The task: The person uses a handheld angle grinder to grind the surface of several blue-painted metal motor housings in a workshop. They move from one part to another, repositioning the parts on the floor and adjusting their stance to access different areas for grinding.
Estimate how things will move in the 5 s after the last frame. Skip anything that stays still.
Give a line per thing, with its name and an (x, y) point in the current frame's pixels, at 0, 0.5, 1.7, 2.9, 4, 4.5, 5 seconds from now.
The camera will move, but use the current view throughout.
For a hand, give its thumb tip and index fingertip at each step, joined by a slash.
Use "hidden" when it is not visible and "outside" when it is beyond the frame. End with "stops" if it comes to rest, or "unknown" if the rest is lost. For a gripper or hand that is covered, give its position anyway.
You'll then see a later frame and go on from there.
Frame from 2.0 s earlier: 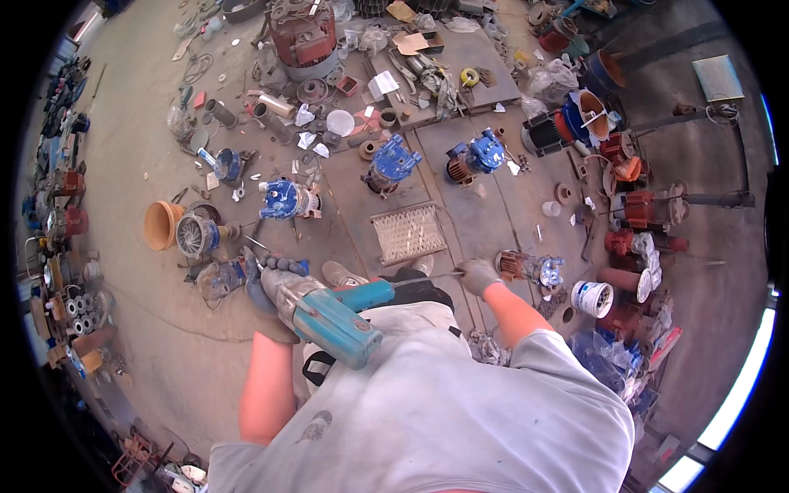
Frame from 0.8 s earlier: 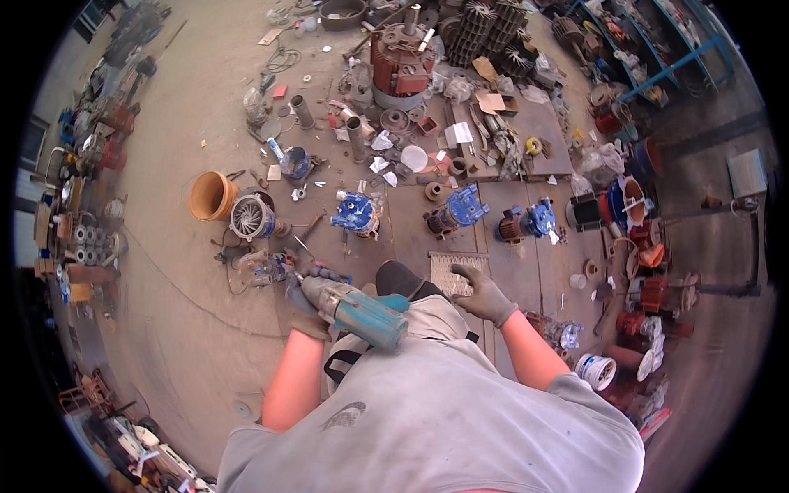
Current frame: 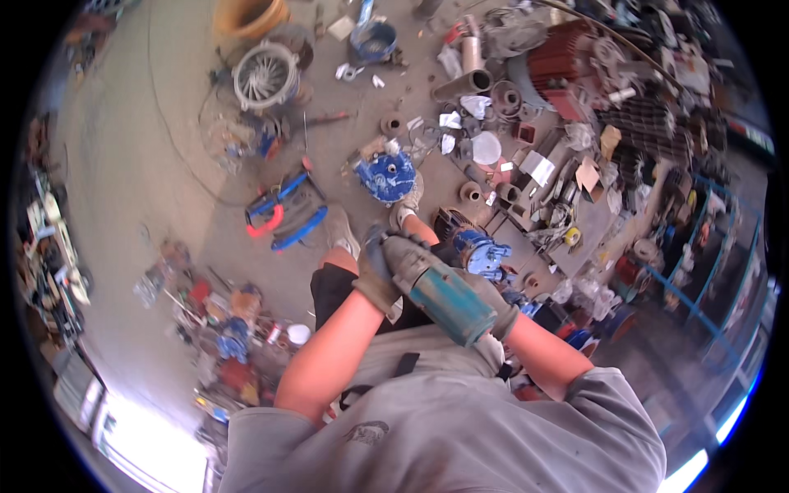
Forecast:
teal and grey corded grinder: (434, 287) (415, 236) (410, 219) (416, 234) (434, 201) (451, 202) (445, 194)
left hand: (383, 222)/(400, 234) (376, 188)/(381, 190) (368, 183)/(379, 185) (385, 177)/(395, 185) (409, 159)/(417, 162) (416, 158)/(425, 163) (416, 160)/(425, 163)
right hand: (443, 299)/(431, 276) (429, 247)/(432, 240) (432, 222)/(433, 231) (433, 259)/(438, 253) (440, 225)/(448, 212) (443, 202)/(447, 206) (443, 195)/(450, 201)

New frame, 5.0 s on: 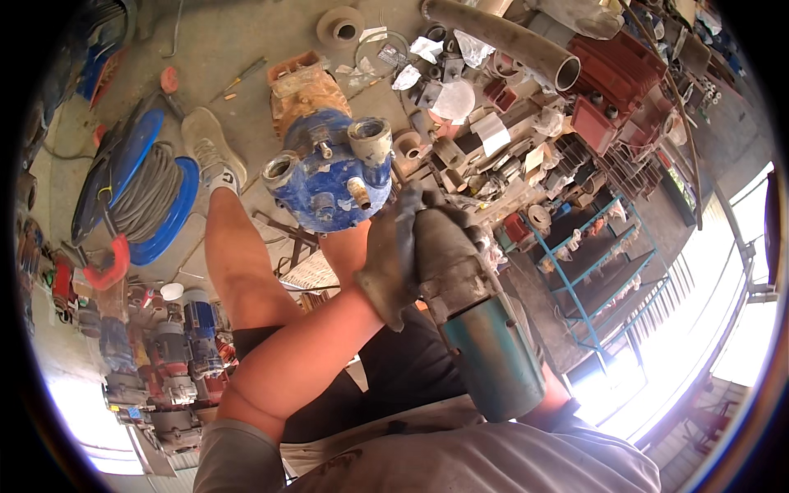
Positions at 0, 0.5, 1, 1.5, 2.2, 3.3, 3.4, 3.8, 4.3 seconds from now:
teal and grey corded grinder: (471, 306) (467, 307) (472, 349) (410, 366) (418, 349) (413, 350) (410, 352) (409, 354) (419, 351)
left hand: (412, 183)/(433, 201) (410, 179)/(433, 197) (432, 205)/(454, 232) (348, 275)/(371, 295) (353, 259)/(373, 275) (348, 259)/(367, 275) (348, 263)/(366, 279) (346, 257)/(366, 274) (357, 255)/(379, 264)
right hand: (468, 307)/(451, 278) (465, 320)/(472, 278) (438, 335)/(443, 298) (413, 367)/(415, 337) (415, 364)/(417, 334) (420, 355)/(423, 323) (422, 352)/(425, 321) (424, 355)/(428, 324) (419, 357)/(423, 329)

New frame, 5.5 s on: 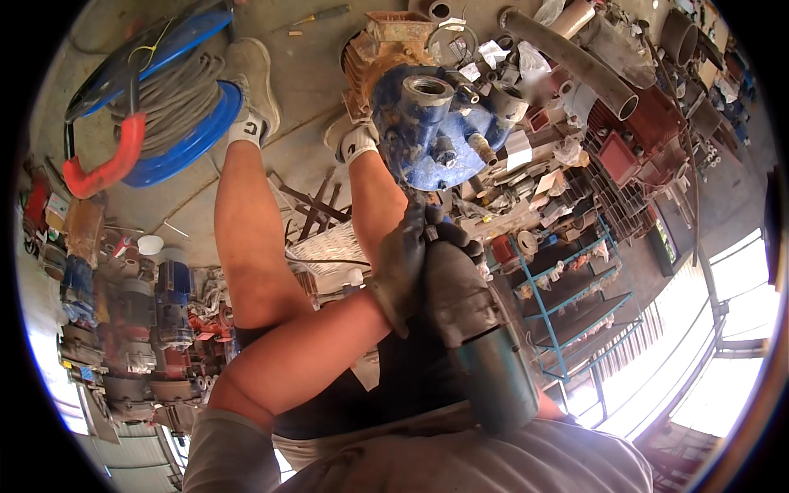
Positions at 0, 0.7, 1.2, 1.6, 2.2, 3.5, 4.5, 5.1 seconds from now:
teal and grey corded grinder: (472, 330) (500, 335) (525, 307) (552, 301) (560, 295) (560, 284) (568, 284) (570, 283)
left hand: (419, 195)/(440, 216) (485, 153)/(502, 188) (497, 129)/(514, 158) (504, 120)/(521, 144) (500, 108)/(520, 136) (495, 116)/(516, 136) (494, 110)/(517, 132) (499, 101)/(521, 130)
right hand: (469, 341)/(468, 312) (484, 335)/(478, 307) (497, 286)/(489, 265) (510, 291)/(504, 267) (543, 305)/(541, 274) (561, 314)/(563, 253) (572, 315)/(570, 247) (572, 309)/(575, 238)

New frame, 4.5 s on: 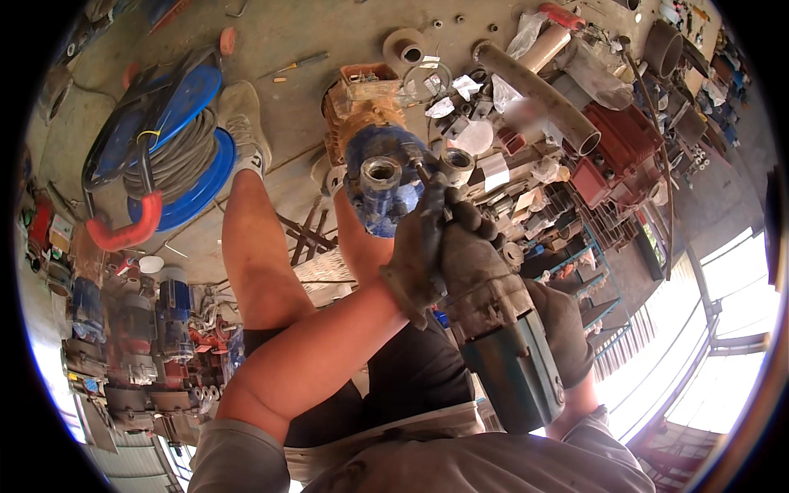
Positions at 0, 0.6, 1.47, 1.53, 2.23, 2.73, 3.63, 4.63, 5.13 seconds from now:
teal and grey corded grinder: (494, 320) (495, 320) (486, 319) (485, 320) (487, 342) (462, 369) (457, 339) stops
left hand: (440, 179)/(457, 199) (442, 173)/(455, 203) (436, 172)/(447, 205) (439, 172)/(450, 203) (472, 197)/(482, 229) (479, 267)/(477, 303) (458, 240)/(452, 266) (449, 236)/(452, 259) (446, 234)/(451, 259)
right hand: (496, 345)/(505, 288) (498, 339)/(507, 282) (486, 338)/(478, 295) (486, 338)/(477, 294) (471, 342)/(466, 300) (440, 367)/(436, 333) (446, 359)/(443, 323) (457, 351)/(449, 324) (461, 350)/(455, 320)

